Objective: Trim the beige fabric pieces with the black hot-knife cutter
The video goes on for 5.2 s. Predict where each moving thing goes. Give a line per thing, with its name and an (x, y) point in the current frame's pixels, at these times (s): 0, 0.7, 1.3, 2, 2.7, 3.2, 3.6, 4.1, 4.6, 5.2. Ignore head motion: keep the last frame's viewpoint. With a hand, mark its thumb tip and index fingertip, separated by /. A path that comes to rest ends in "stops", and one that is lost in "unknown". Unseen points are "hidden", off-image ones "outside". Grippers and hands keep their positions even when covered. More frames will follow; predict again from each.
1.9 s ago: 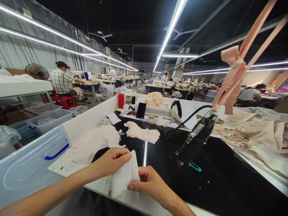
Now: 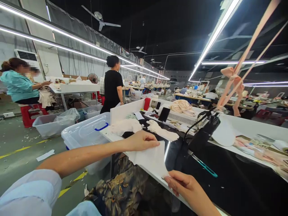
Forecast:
black hot-knife cutter: (203, 134) (203, 134) (203, 134) (203, 134) hidden hidden hidden (210, 146) (206, 147) (203, 146)
beige fabric piece: (151, 158) (149, 162) (164, 145) (156, 156) (156, 152) (154, 150) (155, 150) (153, 149) stops
left hand: (161, 145)/(155, 149) (157, 150)/(152, 154) (164, 147)/(160, 147) (166, 173)/(159, 163) (161, 169)/(163, 162) (161, 165)/(164, 164) (160, 164)/(164, 164) (160, 162)/(161, 161) (163, 164)/(158, 167) (165, 165)/(160, 168)
right hand: (163, 177)/(169, 190) (160, 182)/(168, 199) (164, 149)/(167, 155) (186, 159)/(172, 150) unknown

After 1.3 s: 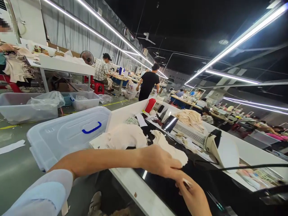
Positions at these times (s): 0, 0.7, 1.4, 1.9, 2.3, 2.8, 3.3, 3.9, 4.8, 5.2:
black hot-knife cutter: (266, 201) (266, 201) hidden hidden hidden (265, 215) outside (254, 213) (252, 212) (250, 211)
beige fabric piece: (173, 171) (156, 176) (160, 176) (159, 173) (160, 175) (158, 174) (156, 173) (154, 172) stops
left hand: (180, 182)/(170, 176) (170, 207)/(162, 191) (167, 206)/(169, 194) (170, 204)/(172, 199) (168, 203)/(171, 200) (169, 199)/(169, 196) (171, 200)/(163, 203) (174, 202)/(165, 203) (171, 196)/(170, 202) (171, 200)/(171, 204)
right hand: (172, 176)/(171, 179) (190, 185)/(175, 170) unknown

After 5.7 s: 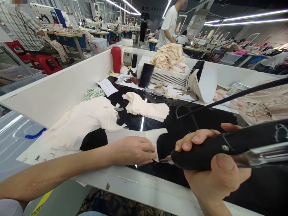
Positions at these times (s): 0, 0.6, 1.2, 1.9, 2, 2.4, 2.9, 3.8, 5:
black hot-knife cutter: (234, 148) (232, 145) (231, 145) (248, 144) (257, 139) (256, 128) (256, 129) (257, 128) (252, 127)
beige fabric piece: (135, 139) (135, 139) (135, 139) (135, 142) (133, 145) (129, 146) (127, 146) stops
left hand: (154, 159)/(153, 159) (154, 159)/(154, 159) (155, 160)/(155, 158) (150, 166)/(151, 165) (147, 172)/(149, 171) (162, 164)/(163, 159) (158, 159)/(160, 151) (159, 160)/(160, 152) (159, 157)/(159, 151)
right hand: (214, 147)/(224, 127) (213, 141)/(222, 124) (211, 142)/(222, 124) (218, 140)/(228, 124) (227, 134)/(240, 121) (221, 123)/(236, 116) (219, 123)/(231, 117) (220, 123)/(232, 117) (218, 124)/(229, 116)

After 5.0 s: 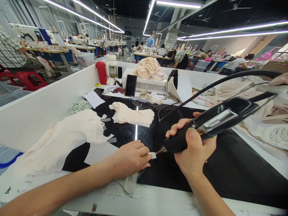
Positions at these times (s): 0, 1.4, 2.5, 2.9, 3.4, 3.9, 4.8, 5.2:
black hot-knife cutter: (209, 124) (197, 123) (204, 129) (214, 130) (212, 132) (220, 145) (219, 156) (215, 153)
left hand: (150, 164)/(150, 158) (145, 158)/(145, 161) (145, 158)/(146, 160) (145, 158)/(143, 162) (138, 157)/(146, 157) (130, 161)/(138, 163) (144, 190)/(147, 167) (143, 187)/(146, 165)
right hand: (186, 125)/(195, 117) (173, 124)/(183, 117) (179, 131)/(186, 121) (185, 131)/(195, 121) (184, 132)/(194, 123) (186, 142)/(201, 132) (187, 149)/(203, 138) (185, 147)/(200, 136)

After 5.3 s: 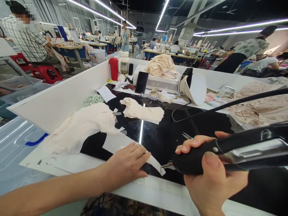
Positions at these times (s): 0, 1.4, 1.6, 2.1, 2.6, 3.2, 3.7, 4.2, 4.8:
black hot-knife cutter: (232, 153) (228, 160) (221, 149) (208, 137) (207, 137) (208, 137) (206, 132) (203, 126) (194, 122)
left hand: (147, 177)/(149, 157) (146, 194)/(153, 166) (147, 195)/(154, 166) (149, 196)/(155, 166) (148, 195)/(154, 166) stops
right hand: (200, 144)/(216, 135) (200, 150)/(216, 139) (196, 140)/(213, 130) (186, 134)/(198, 124) (184, 134)/(196, 124) (185, 134)/(197, 124) (182, 131)/(193, 122) (178, 127)/(188, 119) (168, 123)/(179, 116)

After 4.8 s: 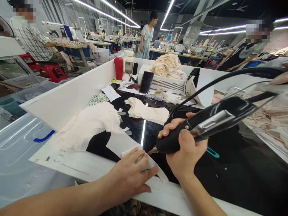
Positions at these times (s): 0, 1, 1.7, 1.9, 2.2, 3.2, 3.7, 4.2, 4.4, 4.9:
black hot-knife cutter: (205, 124) (203, 124) (193, 125) (198, 127) (209, 131) (239, 138) (237, 140) (237, 138) (232, 136) (228, 140)
beige fabric piece: (130, 151) (131, 152) (130, 154) (132, 156) (132, 153) (142, 152) (141, 151) stops
left hand: (150, 195)/(158, 168) (146, 170)/(146, 159) (135, 156)/(144, 157) (131, 149)/(143, 157) (131, 145)/(136, 149) (160, 168)/(159, 171) (154, 162)/(160, 162) (154, 163)/(159, 161) (154, 163)/(160, 161) (150, 159)/(157, 160)
right hand: (177, 125)/(188, 117) (178, 126)/(187, 117) (174, 123)/(182, 116) (181, 124)/(186, 118) (193, 125)/(200, 118) (211, 137)/(217, 127) (211, 140)/(218, 128) (210, 136)/(217, 125) (205, 134)/(215, 125) (204, 137)/(214, 126)

